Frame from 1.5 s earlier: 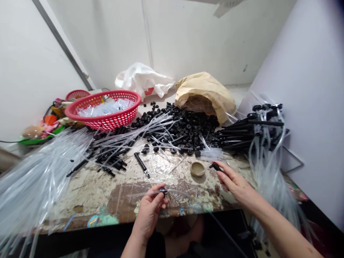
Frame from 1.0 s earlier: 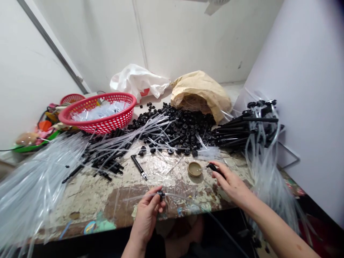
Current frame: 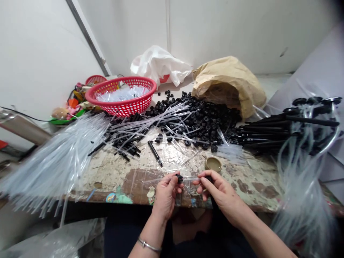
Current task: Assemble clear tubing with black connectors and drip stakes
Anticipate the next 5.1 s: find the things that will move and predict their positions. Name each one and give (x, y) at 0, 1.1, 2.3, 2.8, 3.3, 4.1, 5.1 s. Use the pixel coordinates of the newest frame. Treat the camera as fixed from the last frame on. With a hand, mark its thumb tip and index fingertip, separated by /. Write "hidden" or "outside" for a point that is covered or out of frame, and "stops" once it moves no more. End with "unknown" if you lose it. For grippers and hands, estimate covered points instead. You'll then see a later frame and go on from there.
clear tube with black connector: (180, 179) (179, 180) (212, 151) outside (316, 99) hidden hidden
black drip stake: (211, 188) (202, 183) (209, 187) (297, 111) (279, 116) hidden hidden
black drip stake: (155, 153) (155, 153) (155, 153) (155, 153) (155, 153) (153, 160) (156, 161)
right hand: (201, 177)/(199, 177) (187, 181)/(190, 182) (234, 174)/(231, 181) (332, 103)/(339, 109) (289, 106)/(297, 104) (158, 162)/(159, 159) (161, 91)/(158, 94)

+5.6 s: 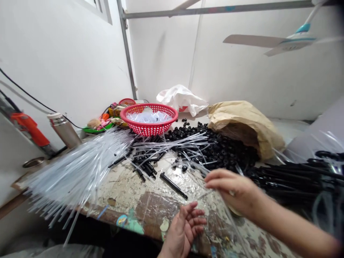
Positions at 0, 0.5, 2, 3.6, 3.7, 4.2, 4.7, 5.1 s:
clear plastic tube: (227, 208) (204, 245) (203, 234) (283, 230) (264, 219) (254, 211) (242, 219) (212, 224)
black round connector: hidden (187, 169) (184, 167) (201, 216) (200, 216) (199, 215) (199, 214) (196, 211)
left hand: (183, 205)/(196, 204) (193, 211)/(199, 214) (194, 215)/(199, 217) (202, 219)/(200, 208) (202, 219)/(200, 208) (203, 219)/(200, 209) (198, 214)/(198, 204) (195, 213)/(194, 209)
right hand: (208, 186)/(201, 191) (213, 250)/(200, 250) (182, 170)/(185, 173) (312, 253)/(290, 237) (284, 237)/(270, 228) (256, 216)/(252, 214) (248, 222)/(240, 222) (225, 232)/(215, 228)

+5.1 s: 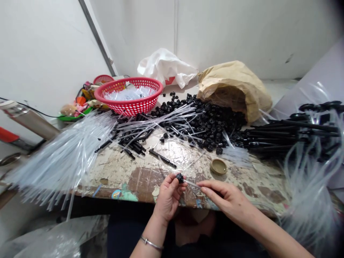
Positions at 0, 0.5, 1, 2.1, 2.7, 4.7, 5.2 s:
clear plastic tube: (193, 185) (193, 185) (192, 186) (189, 185) (189, 185) (197, 196) (187, 195)
black round connector: (180, 178) (179, 179) (181, 181) (181, 181) (182, 182) (174, 182) (172, 186)
left hand: (179, 179)/(179, 176) (178, 180)/(179, 174) (180, 182)/(180, 176) (181, 184)/(181, 177) (181, 184)/(180, 177) (174, 181)/(172, 176) (172, 187)/(173, 180)
right hand: (203, 189)/(196, 188) (202, 190)/(194, 188) (199, 190)/(191, 187) (194, 188)/(189, 191) (193, 187)/(189, 191) unknown

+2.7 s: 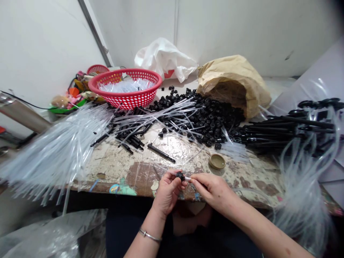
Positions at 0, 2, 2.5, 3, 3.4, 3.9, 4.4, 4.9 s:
black drip stake: (161, 153) (161, 153) (156, 154) (180, 156) (243, 179) (236, 164) (220, 195) (210, 185)
clear plastic tube: (189, 179) (197, 188) (189, 187) (195, 189) (199, 191) (215, 199) (230, 218) (188, 176)
black round connector: (181, 176) (173, 177) (171, 181) (173, 180) (175, 179) (183, 176) (179, 173) (179, 174)
left hand: (181, 178)/(179, 172) (173, 175)/(172, 170) (171, 181)/(172, 175) unknown

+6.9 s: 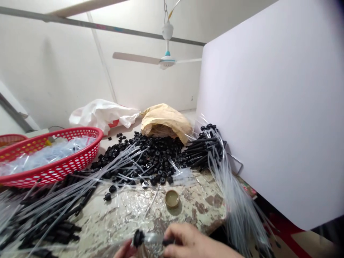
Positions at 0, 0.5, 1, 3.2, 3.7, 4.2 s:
black drip stake: (168, 243) (206, 134) (200, 143) hidden hidden hidden
clear plastic tube: (152, 242) (227, 156) (225, 164) hidden hidden hidden
black round connector: (139, 238) (218, 117) (213, 127) hidden hidden hidden
clear plastic tube: hidden hidden hidden outside (118, 257) outside
right hand: (166, 252)/(166, 246) (218, 129)/(220, 129) (213, 134)/(219, 130) outside outside unknown

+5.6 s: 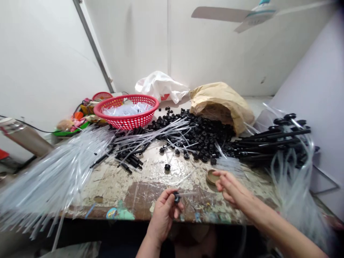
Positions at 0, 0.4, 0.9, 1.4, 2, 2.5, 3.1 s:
clear plastic tube: (244, 233) (225, 171) (221, 173) (208, 187) (184, 196) (183, 196) (182, 198)
left hand: (174, 194)/(177, 191) (171, 191)/(174, 185) (175, 193)/(177, 184) (175, 194)/(177, 188) (170, 194)/(173, 186) (172, 195)/(174, 187) (176, 199)/(177, 189)
right hand: (219, 180)/(211, 179) (230, 174)/(222, 167) (223, 176)/(222, 179) (209, 185)/(209, 189) (190, 198)/(187, 200) (188, 199)/(185, 200) (185, 201)/(182, 209)

